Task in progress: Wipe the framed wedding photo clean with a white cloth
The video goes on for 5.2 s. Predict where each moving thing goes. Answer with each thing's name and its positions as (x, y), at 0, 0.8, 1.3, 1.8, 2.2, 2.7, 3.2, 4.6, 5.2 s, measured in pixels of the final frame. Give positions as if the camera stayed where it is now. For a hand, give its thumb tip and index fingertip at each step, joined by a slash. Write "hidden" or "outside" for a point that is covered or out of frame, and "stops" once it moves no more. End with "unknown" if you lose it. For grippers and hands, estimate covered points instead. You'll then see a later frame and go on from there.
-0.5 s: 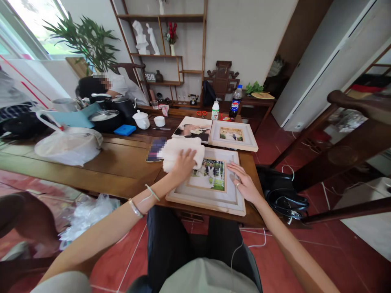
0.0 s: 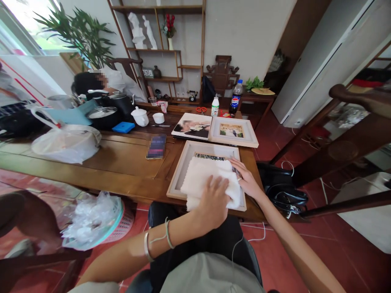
white cloth: (210, 182) (210, 187) (175, 159) (189, 151) (182, 179) (183, 148) (181, 186) (183, 152) (192, 182)
left hand: (228, 206)/(229, 202) (224, 212)/(224, 208) (179, 170)/(186, 170) (193, 170)/(196, 170) (195, 200)/(198, 198) (196, 158)/(196, 155) (194, 209)/(197, 208) (195, 164)/(195, 161) (211, 205)/(210, 198)

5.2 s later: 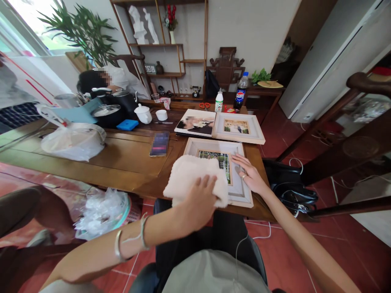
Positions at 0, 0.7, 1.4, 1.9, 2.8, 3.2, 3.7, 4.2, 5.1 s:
white cloth: (196, 180) (204, 146) (212, 171) (205, 180) (187, 146) (208, 144) (207, 144) (183, 162) (186, 152)
left hand: (215, 204)/(215, 197) (219, 161)/(219, 157) (235, 190)/(230, 186) (224, 207)/(222, 200) (194, 156)/(198, 157) (218, 154)/(221, 154) (214, 157)/(217, 157) (193, 180)/(195, 177) (200, 163)/(200, 160)

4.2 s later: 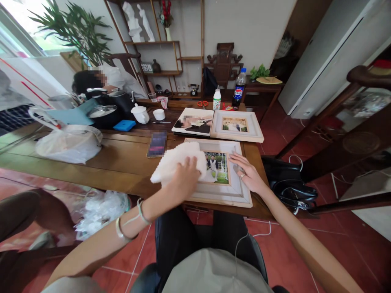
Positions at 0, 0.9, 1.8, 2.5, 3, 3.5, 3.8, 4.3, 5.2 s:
white cloth: (180, 163) (183, 152) (187, 146) (183, 157) (192, 171) (179, 149) (188, 144) (194, 189) (203, 184)
left hand: (190, 180)/(193, 177) (198, 162)/(198, 160) (199, 158)/(200, 155) (189, 174)/(196, 170) (202, 194)/(207, 191) (183, 160)/(192, 157) (198, 157)/(200, 156) (211, 221)/(211, 214) (225, 212)/(220, 204)

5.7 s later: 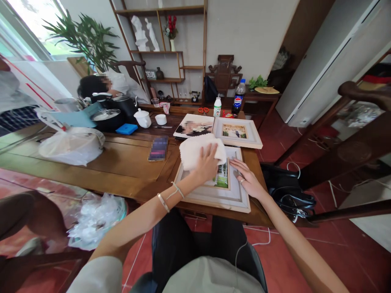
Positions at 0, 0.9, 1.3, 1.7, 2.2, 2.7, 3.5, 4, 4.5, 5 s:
white cloth: (202, 151) (192, 156) (215, 175) (207, 184) (170, 151) (186, 149) (185, 152) (188, 165) (188, 160) (188, 164)
left hand: (218, 165)/(219, 162) (204, 167)/(207, 166) (232, 202)/(232, 198) (221, 214)/(222, 209) (166, 160)/(174, 159) (195, 163)/(196, 161) (194, 166)/(194, 165) (202, 186)/(200, 184) (202, 177)/(199, 175) (203, 182)/(200, 180)

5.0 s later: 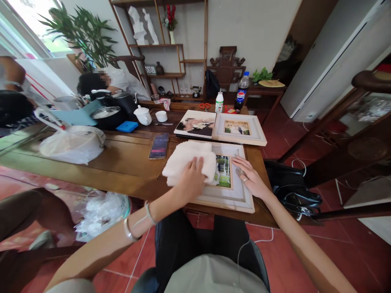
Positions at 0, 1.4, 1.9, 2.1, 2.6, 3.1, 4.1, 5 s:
white cloth: (189, 163) (192, 189) (195, 150) (192, 171) (195, 162) (203, 169) (220, 146) (217, 187)
left hand: (204, 181)/(202, 178) (211, 210)/(208, 205) (209, 163)/(208, 161) (203, 193)/(206, 191) (210, 179)/(209, 176) (218, 187)/(219, 184) (224, 160)/(230, 161) (235, 215)/(235, 205)

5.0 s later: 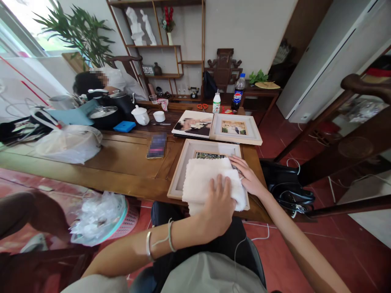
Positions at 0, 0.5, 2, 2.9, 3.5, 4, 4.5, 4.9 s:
white cloth: (213, 185) (173, 171) (187, 149) (196, 144) (194, 177) (202, 153) (212, 186) (200, 164)
left hand: (231, 211)/(231, 202) (181, 184)/(187, 180) (200, 161)/(201, 157) (205, 158)/(208, 154) (203, 197)/(209, 192) (211, 171)/(216, 170) (227, 210)/(228, 205) (215, 177)/(219, 175)

